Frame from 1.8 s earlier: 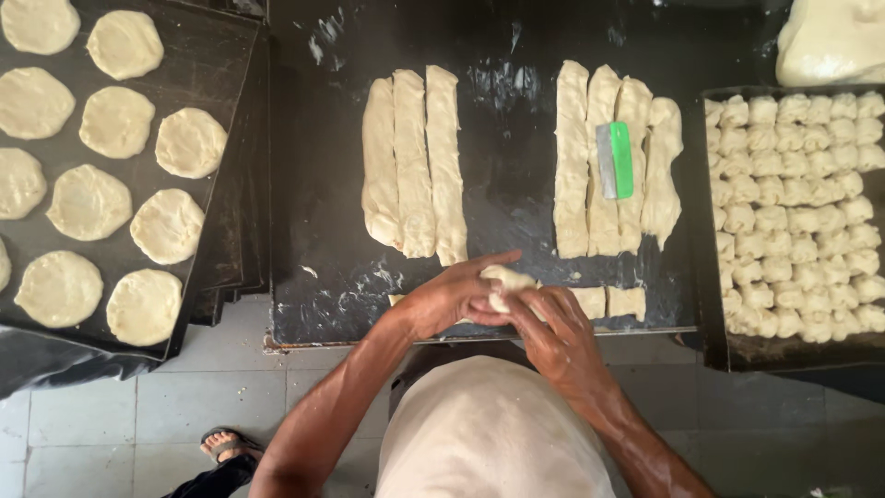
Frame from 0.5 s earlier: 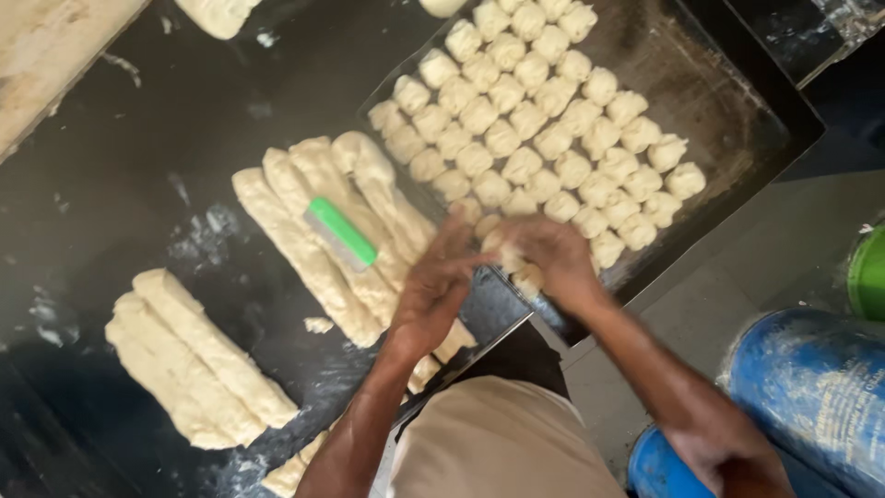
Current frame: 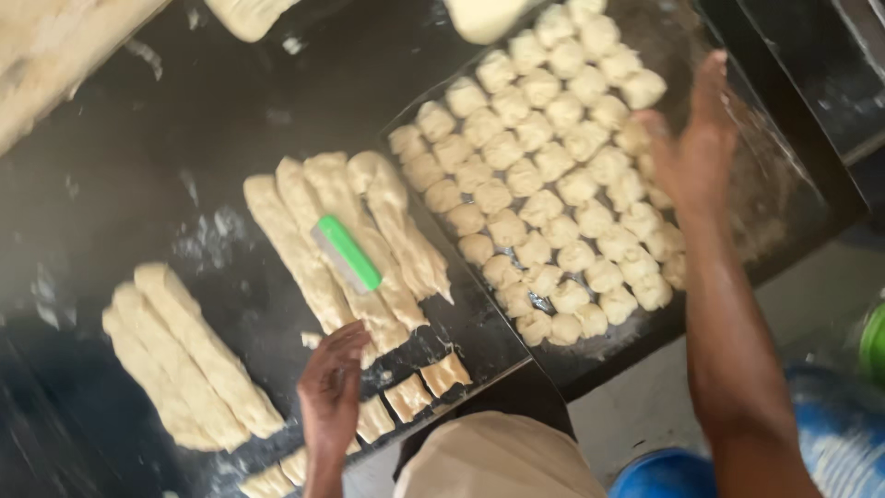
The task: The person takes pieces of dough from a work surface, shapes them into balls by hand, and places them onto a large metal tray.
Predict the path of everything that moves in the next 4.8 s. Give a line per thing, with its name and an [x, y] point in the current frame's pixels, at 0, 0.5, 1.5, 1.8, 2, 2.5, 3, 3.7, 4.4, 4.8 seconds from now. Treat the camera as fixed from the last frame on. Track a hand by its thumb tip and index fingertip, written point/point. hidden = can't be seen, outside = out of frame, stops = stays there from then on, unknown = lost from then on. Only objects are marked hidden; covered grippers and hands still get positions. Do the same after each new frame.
small dough piece: [408, 397] [400, 392] [288, 330] [284, 439] [270, 463] [274, 467] [374, 407] [798, 125] hidden hidden
small dough piece: hidden [358, 423] [358, 423] [358, 423] [358, 423] [358, 423] [358, 423] [358, 423] [320, 414] [200, 373]
tiny dough scrap: hidden hidden hidden [270, 371] [270, 371] [270, 371] [270, 371] [270, 371] [270, 371] [210, 387]
left hand: [362, 343]/[371, 332] [412, 408]/[415, 385] [288, 334]/[280, 314] [284, 456]/[270, 394] [266, 469]/[285, 419] [283, 485]/[270, 450] [376, 405]/[391, 378] [344, 316]/[356, 303] [304, 419]/[308, 407] [200, 388]/[203, 366]
right hand: [646, 107]/[696, 54] [466, 378]/[471, 361] [330, 402]/[309, 394] [293, 442]/[277, 410] [290, 470]/[266, 463] [297, 467]/[286, 446] [373, 427]/[368, 400] [775, 115]/[775, 109] [345, 337]/[315, 326] [244, 375]/[229, 371]

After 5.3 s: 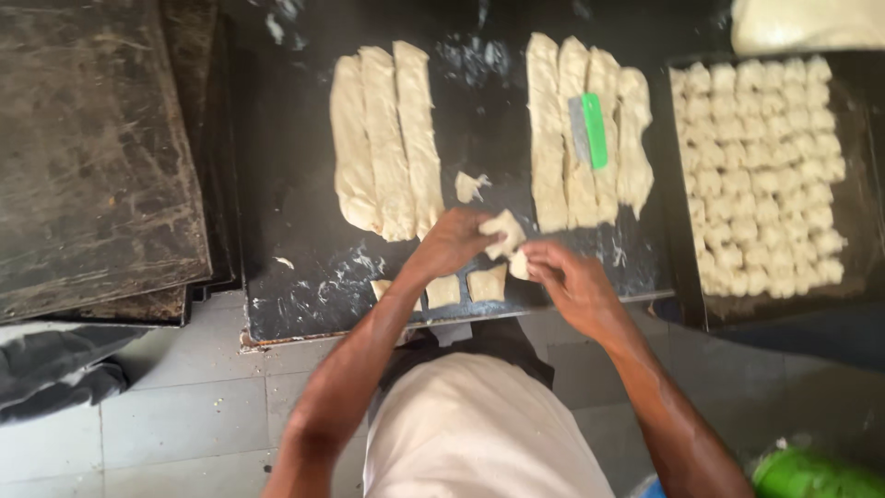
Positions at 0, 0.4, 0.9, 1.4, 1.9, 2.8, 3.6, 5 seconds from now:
small dough piece: [503, 234] [486, 271] [543, 265] [628, 253] outside hidden hidden hidden
small dough piece: [485, 284] [485, 284] [485, 284] [485, 284] [485, 284] [470, 255] [481, 249] [610, 244]
left hand: [501, 235]/[499, 218] [483, 274]/[504, 263] [540, 271]/[553, 244] [609, 248]/[614, 244] [568, 193]/[582, 185] [473, 259]/[460, 240] [475, 273]/[471, 223] [601, 241]/[603, 236]
right hand: [531, 267]/[526, 247] [496, 303]/[490, 275] [567, 286]/[560, 274] [633, 270]/[643, 244] outside [589, 173]/[585, 164] [491, 262]/[486, 222] [614, 267]/[619, 245]

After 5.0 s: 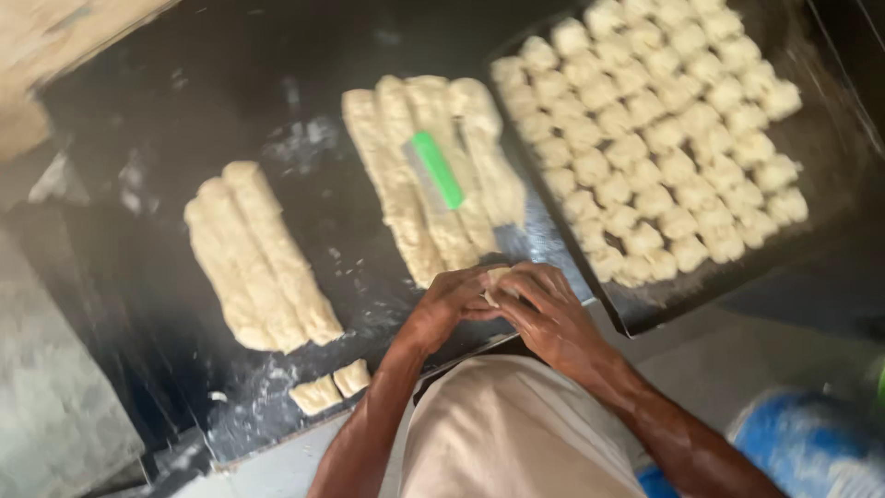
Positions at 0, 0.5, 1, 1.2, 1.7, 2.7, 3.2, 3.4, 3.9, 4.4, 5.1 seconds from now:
small dough piece: [498, 284] outside hidden hidden hidden hidden hidden hidden hidden hidden hidden
small dough piece: [351, 378] [343, 368] [335, 360] [322, 361] [381, 361] [409, 382] [548, 329] [736, 234] [852, 141] hidden hidden
small dough piece: [315, 396] [315, 396] [315, 396] [315, 396] [315, 396] [315, 396] [315, 396] [315, 396] [315, 396] [311, 371] [392, 384]
left hand: [489, 282]/[503, 266] [430, 265]/[434, 248] [338, 364]/[330, 351] [325, 377]/[319, 347] [396, 356]/[401, 332] [428, 386]/[433, 347] [540, 326]/[558, 318] [508, 294]/[532, 263] [354, 399]/[329, 372] [304, 384]/[307, 354] [397, 381]/[413, 353]
right hand: [501, 314]/[493, 293] outside [583, 237]/[585, 223] [529, 228]/[530, 218] [557, 307]/[551, 297] [449, 363]/[446, 343] [552, 352]/[544, 336] [760, 247]/[739, 238] [823, 149]/[845, 134] [520, 240]/[511, 228] [407, 384]/[399, 366]

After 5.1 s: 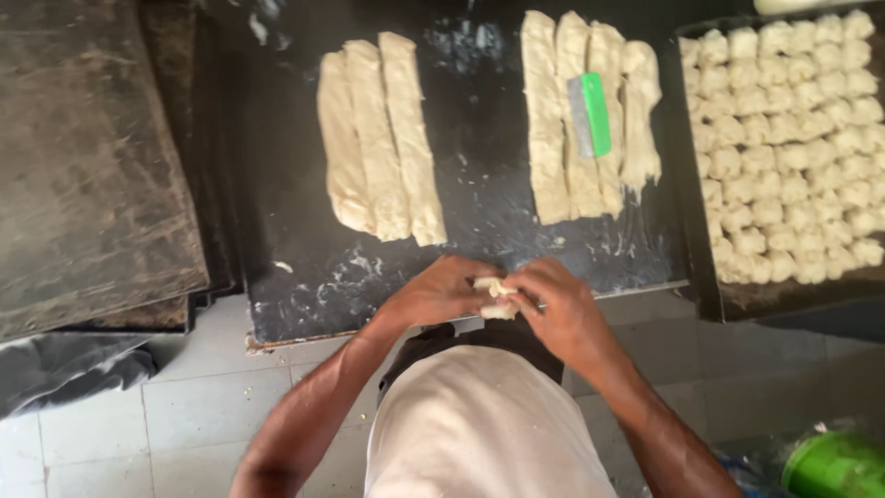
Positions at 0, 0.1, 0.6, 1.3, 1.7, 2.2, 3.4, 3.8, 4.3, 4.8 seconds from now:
small dough piece: [495, 295] [490, 272] [576, 292] outside outside hidden hidden hidden hidden hidden
long dough strip: [412, 138] [412, 138] [412, 138] [412, 138] [412, 138] [412, 138] [496, 273] [501, 275] [457, 277] [429, 280]
left hand: [495, 296]/[506, 277] [490, 278]/[508, 256] [569, 300]/[580, 274] [699, 216]/[715, 206] [456, 226]/[459, 221] [306, 306]/[313, 287] [426, 284]/[427, 241] [430, 301]/[417, 283] [320, 309]/[328, 293] [295, 308]/[285, 287]
right hand: [507, 300]/[507, 279] [498, 314]/[489, 284] [590, 292]/[594, 275] outside outside [378, 76]/[384, 56] [573, 293]/[569, 250] [571, 322]/[609, 257] [388, 356]/[418, 272] [425, 200]/[433, 177]

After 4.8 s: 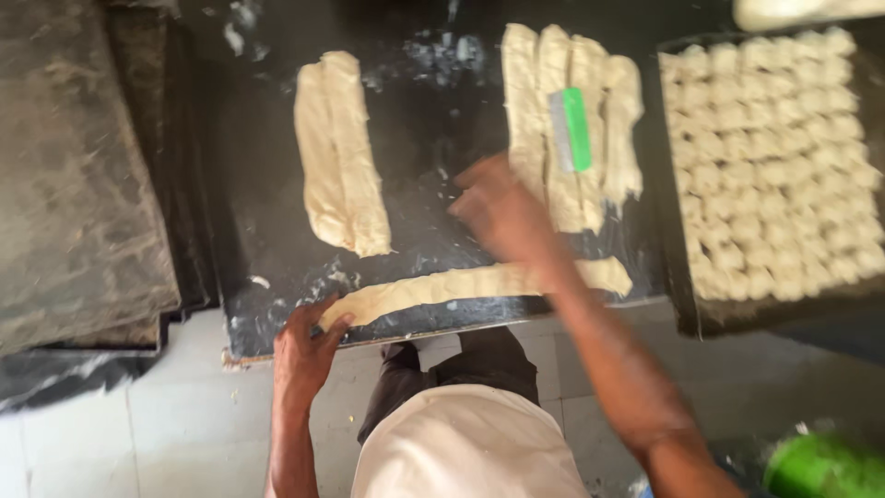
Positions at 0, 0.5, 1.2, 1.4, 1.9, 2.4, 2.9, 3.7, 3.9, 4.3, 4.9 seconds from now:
green-handled dough scraper: [570, 130] [508, 201] [410, 258] [439, 249] [550, 233] [624, 226] [617, 119] stops
long dough strip: [473, 284] [468, 268] [485, 301] [491, 291] hidden hidden hidden hidden hidden hidden hidden
small dough piece: hidden hidden [347, 311] [291, 290] [369, 301] [462, 281] [496, 244] [502, 279] [470, 297] [464, 271] [557, 227]
left hand: [347, 313]/[334, 293] [334, 313]/[302, 278] [349, 325]/[341, 297] [293, 299]/[284, 275] [381, 313]/[369, 273] [467, 284]/[460, 261] [505, 251]/[496, 231] [506, 287]/[516, 266] [474, 293]/[497, 268] [457, 295]/[466, 258] [552, 237]/[549, 228]
right hand: [473, 206]/[479, 184] [497, 183]/[501, 146] [388, 283]/[392, 255] [417, 274]/[426, 243] [526, 250]/[542, 222] [609, 236]/[635, 208] [633, 202]/[638, 159] [514, 306]/[520, 280] [494, 313]/[485, 291] [474, 289]/[469, 274] [573, 260]/[571, 226]

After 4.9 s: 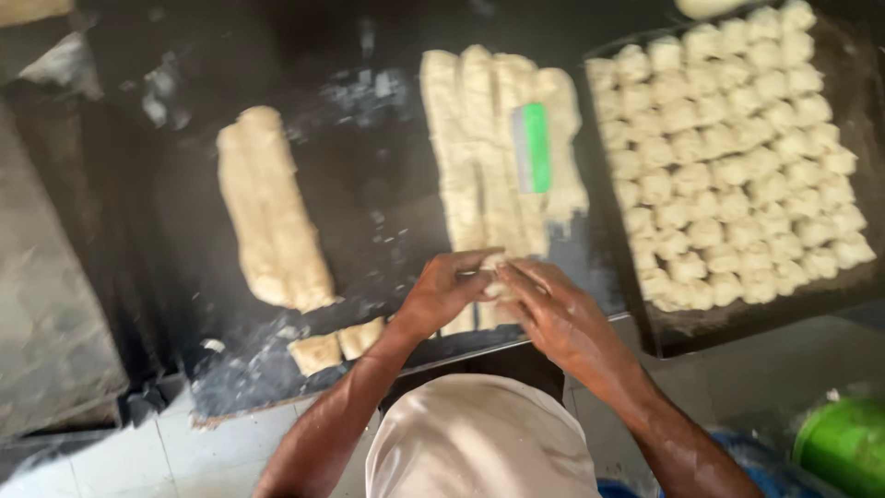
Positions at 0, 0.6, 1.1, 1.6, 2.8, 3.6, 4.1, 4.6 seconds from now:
small dough piece: [495, 274] outside [837, 14] hidden hidden hidden [819, 6] [819, 6]
small dough piece: [533, 306] [533, 306] [533, 306] [509, 297] [391, 332] [444, 271] [534, 310] outside
dough end scrap: [574, 302] [574, 302] [574, 302] [548, 310] [385, 240] stops
left hand: [493, 283]/[496, 268] [576, 192]/[589, 174] [469, 259]/[473, 241] [497, 317]/[515, 299] [402, 331]/[414, 296] [450, 290]/[444, 273] [521, 303]/[537, 289] [531, 247]/[547, 236]
right hand: [508, 313]/[500, 279] outside [833, 24]/[841, 15] [536, 329]/[552, 317] [418, 337]/[404, 319] [481, 332]/[466, 296] [539, 327]/[538, 296] outside

